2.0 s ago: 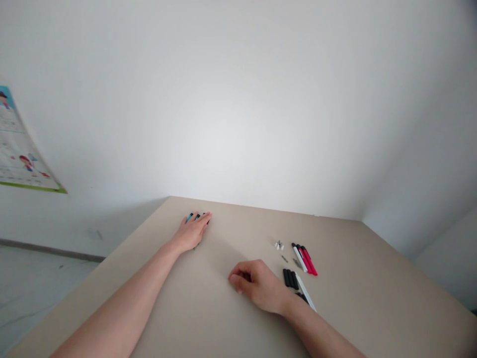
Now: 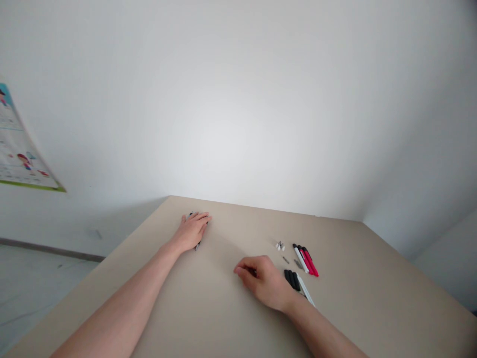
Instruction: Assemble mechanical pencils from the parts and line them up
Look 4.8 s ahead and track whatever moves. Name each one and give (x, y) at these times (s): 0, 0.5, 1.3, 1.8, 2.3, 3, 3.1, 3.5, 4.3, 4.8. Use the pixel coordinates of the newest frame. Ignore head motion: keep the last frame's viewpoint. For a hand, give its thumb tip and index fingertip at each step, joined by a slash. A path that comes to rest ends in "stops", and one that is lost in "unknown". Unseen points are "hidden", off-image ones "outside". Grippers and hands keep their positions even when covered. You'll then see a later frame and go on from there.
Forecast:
pink pencil barrel: (312, 263) (312, 263) (306, 256) (312, 269) (284, 233) (234, 249) stops
left hand: (204, 223)/(212, 219) (207, 229)/(213, 225) (220, 241)/(229, 238) (225, 246)/(232, 246) (232, 254)/(238, 242) (228, 251)/(224, 256) (227, 250)/(224, 256) (226, 253)/(225, 257) stops
right hand: (239, 269)/(236, 279) (313, 248)/(311, 249) (313, 251)/(310, 251) (315, 252)/(310, 251) (283, 233)/(281, 225) (244, 253)/(240, 254) (248, 251)/(246, 253) (290, 246)/(289, 251) (285, 244)/(285, 246) (263, 247)/(260, 248)

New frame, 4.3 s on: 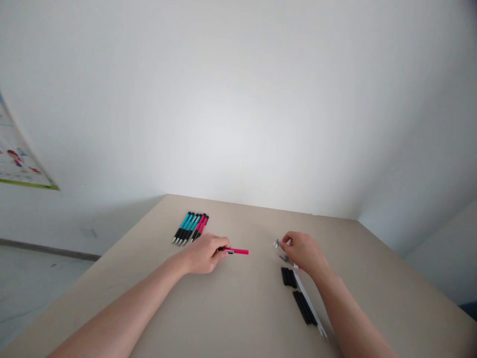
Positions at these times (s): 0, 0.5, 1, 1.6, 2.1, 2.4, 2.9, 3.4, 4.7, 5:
pink pencil barrel: (235, 251) (235, 250) (235, 250) (235, 249) (230, 236) (230, 238) (230, 239) (229, 244) (231, 244) (232, 247)
white refill tube: (309, 302) (309, 302) (309, 302) (309, 302) (309, 302) (309, 302) (309, 302) (309, 302) (298, 282) (251, 248)
right hand: (285, 242)/(284, 245) (263, 246)/(260, 247) (251, 253)/(251, 256) (253, 247)/(249, 246) (272, 235)/(267, 232) (294, 248)/(292, 251) (287, 256)/(288, 258) (302, 262)/(299, 263) (289, 254)/(289, 260) (258, 249)/(256, 253)

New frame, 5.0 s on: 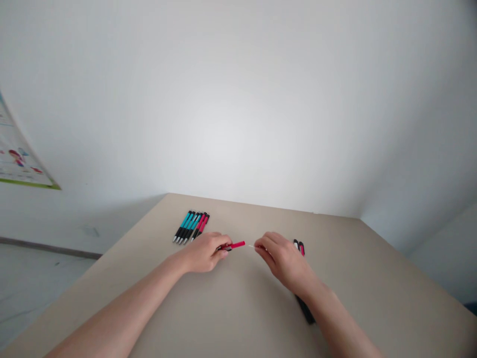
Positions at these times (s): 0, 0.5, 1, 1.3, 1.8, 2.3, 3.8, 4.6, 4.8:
pink pencil barrel: (233, 246) (234, 251) (231, 238) (230, 237) (230, 236) (232, 244) (233, 247) stops
white refill tube: (253, 247) (251, 248) (248, 222) (240, 226) (242, 226) (248, 239) (252, 244) stops
small metal spring: (283, 256) (283, 256) (283, 256) (283, 256) (283, 256) hidden (265, 242) (258, 245) (258, 246)
left hand: (226, 252)/(228, 254) (227, 256)/(231, 256) (227, 248)/(229, 253) (227, 247)/(231, 250) (225, 246)/(234, 241) (225, 252)/(234, 248) stops
right hand: (259, 247)/(257, 252) (259, 251)/(242, 242) (270, 239)/(285, 211) (267, 237)/(263, 227) (292, 235)/(287, 238) (260, 243)/(254, 243) (272, 241)/(269, 245) (267, 245)/(263, 239) (282, 261)/(279, 250)

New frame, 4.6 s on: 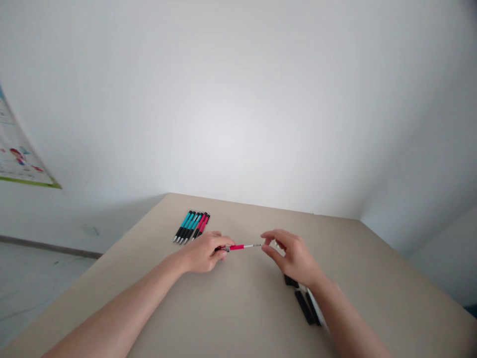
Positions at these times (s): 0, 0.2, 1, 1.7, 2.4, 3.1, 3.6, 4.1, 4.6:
long black lower barrel tube: (303, 308) (303, 308) (304, 312) (280, 283) (269, 250) (255, 252) (242, 249) stops
right hand: (266, 246)/(262, 239) (281, 262)/(278, 250) (304, 302)/(312, 295) (283, 280)/(284, 284) (268, 250)/(266, 252) (249, 254)/(247, 253) (246, 253)/(241, 249) (246, 251)/(243, 252) (247, 251)/(245, 255)

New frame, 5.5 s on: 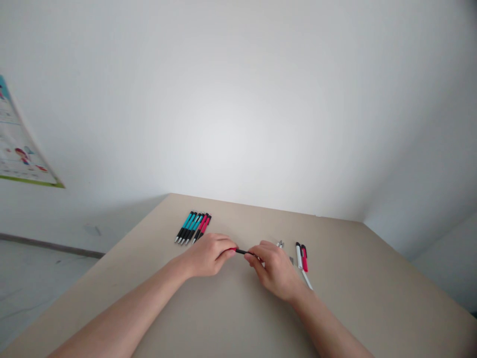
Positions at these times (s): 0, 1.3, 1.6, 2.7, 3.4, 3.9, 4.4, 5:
left hand: (235, 252)/(237, 255) (235, 253)/(233, 254) (235, 253)/(232, 256) (234, 256)/(232, 257) (236, 259)/(232, 258) (234, 255)/(233, 261) (232, 258)/(232, 265) (233, 259)/(232, 266)
right hand: (248, 254)/(251, 267) (248, 254)/(254, 269) (248, 256)/(253, 272) (247, 255)/(253, 270) (246, 258)/(253, 273) (245, 258)/(254, 275) (286, 257)/(291, 265) (281, 269)/(286, 277)

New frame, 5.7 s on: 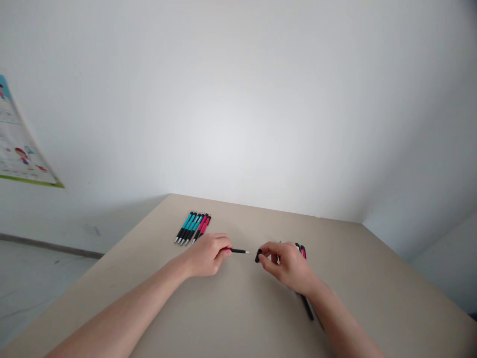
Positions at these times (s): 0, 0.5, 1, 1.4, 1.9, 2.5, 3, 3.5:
short black grip sleeve: (259, 256) (259, 250) (256, 255) (257, 255) (255, 256) (247, 254) (243, 257) (240, 257)
left hand: (228, 251)/(229, 257) (228, 250)/(228, 257) (229, 252)/(229, 258) (233, 256)/(232, 261) (235, 258)/(234, 260) (233, 255)/(233, 257) (234, 258)/(234, 260) (236, 260)/(240, 259)
right hand: (263, 256)/(258, 260) (265, 253)/(258, 253) (259, 261)/(253, 259) (258, 258)/(251, 256) (256, 258)/(250, 258) (258, 258)/(252, 253) (253, 259)/(249, 261) (249, 260)/(246, 263)

